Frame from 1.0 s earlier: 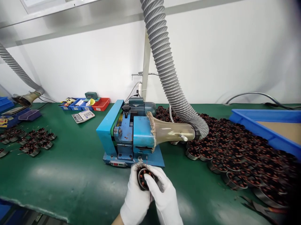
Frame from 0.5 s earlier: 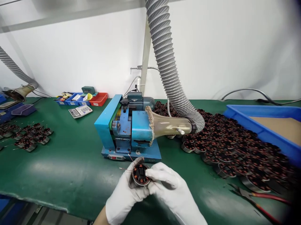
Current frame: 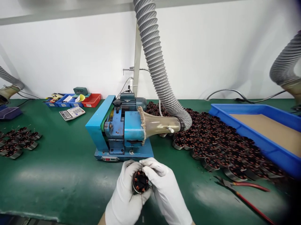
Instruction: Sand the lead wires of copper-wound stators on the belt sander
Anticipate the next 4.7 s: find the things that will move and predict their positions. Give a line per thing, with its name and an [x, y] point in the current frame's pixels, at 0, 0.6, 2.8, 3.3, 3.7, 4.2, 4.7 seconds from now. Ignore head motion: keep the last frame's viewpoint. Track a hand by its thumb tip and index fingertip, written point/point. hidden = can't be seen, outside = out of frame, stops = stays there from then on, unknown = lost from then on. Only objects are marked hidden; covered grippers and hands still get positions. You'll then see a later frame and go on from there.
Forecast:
copper-wound stator: [140, 181] [134, 155] hidden hidden hidden hidden hidden
copper-wound stator: hidden hidden hidden hidden [177, 148] [137, 184] [137, 180]
left hand: [144, 188]/[141, 166] [140, 158]/[134, 147] [47, 164]/[41, 163] unknown
right hand: [143, 168]/[143, 163] [135, 151]/[133, 148] unknown

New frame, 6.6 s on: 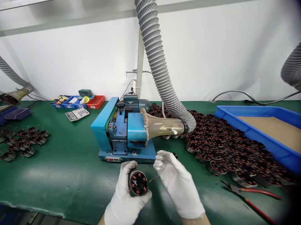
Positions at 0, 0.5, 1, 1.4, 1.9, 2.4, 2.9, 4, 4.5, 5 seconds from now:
copper-wound stator: [138, 183] [136, 171] [137, 153] [136, 151] [138, 165] [139, 181] [137, 152] hidden hidden hidden
copper-wound stator: [174, 156] [174, 156] [174, 156] [174, 156] [174, 156] [174, 156] [174, 156] [174, 156] [141, 186] [136, 186]
left hand: [145, 189]/[137, 165] [143, 177]/[136, 159] [142, 153]/[138, 146] [143, 152]/[137, 145] [145, 166]/[137, 154] [146, 185]/[138, 166] [144, 153]/[138, 145] unknown
right hand: [165, 157]/[157, 155] [152, 153]/[148, 149] [139, 148]/[136, 147] [138, 147]/[135, 146] [140, 156]/[136, 156] [162, 152]/[158, 149] [139, 149]/[136, 146] [176, 169]/[177, 157] [148, 198]/[142, 197] [143, 163]/[142, 161]

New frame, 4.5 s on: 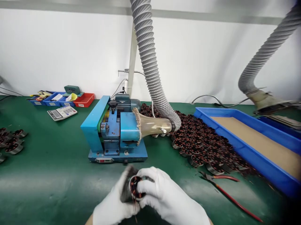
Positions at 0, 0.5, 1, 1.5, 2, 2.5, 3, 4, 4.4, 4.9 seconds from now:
copper-wound stator: [137, 187] [133, 188] [132, 156] [134, 155] [132, 177] [137, 182] [132, 173] [129, 156] [131, 182] [129, 157]
left hand: [139, 206]/[132, 168] [134, 197]/[135, 173] [132, 157]/[129, 148] [134, 159]/[130, 149] [137, 185]/[127, 159] [136, 190]/[133, 167] [134, 178]/[131, 161] [133, 157]/[130, 149] [133, 184]/[126, 167] unknown
right hand: [142, 198]/[136, 198] [137, 163]/[136, 161] [128, 153]/[127, 148] [131, 155]/[129, 150] [135, 177]/[135, 172] [137, 169]/[135, 165] [135, 161]/[132, 157] [130, 151]/[127, 151] [134, 162]/[133, 162] [129, 153]/[126, 151]

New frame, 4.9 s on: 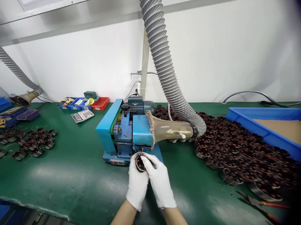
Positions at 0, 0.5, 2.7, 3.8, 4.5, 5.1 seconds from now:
copper-wound stator: hidden hidden [143, 191] [148, 196] [144, 163] [145, 165]
right hand: [142, 158]/[139, 155] [145, 152]/[141, 150] [153, 191]/[150, 183] [149, 178]/[147, 173] [142, 158]/[141, 152] [145, 160]/[143, 157]

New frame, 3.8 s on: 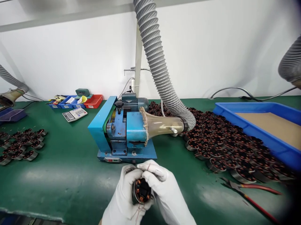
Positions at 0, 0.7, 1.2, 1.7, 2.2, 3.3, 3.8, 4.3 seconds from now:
copper-wound stator: [142, 191] [138, 159] [139, 161] [133, 176] [134, 186] [138, 163] [138, 153] [139, 183]
right hand: [143, 173]/[141, 169] [136, 154]/[135, 149] [139, 156]/[137, 154] [145, 186]/[138, 178] [168, 165]/[158, 160] [141, 157]/[139, 154] [139, 149]/[138, 146] [141, 170]/[142, 171]

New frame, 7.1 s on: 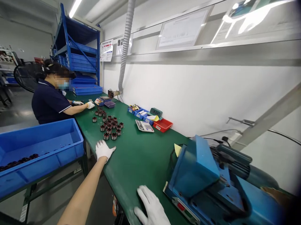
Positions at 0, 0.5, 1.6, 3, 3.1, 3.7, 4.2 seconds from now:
small batch of copper-wound stators: [111, 126] [110, 125] [99, 111] hidden hidden hidden hidden
left hand: [110, 146]/[106, 142] [112, 137]/[101, 131] [110, 129]/[105, 126] unknown

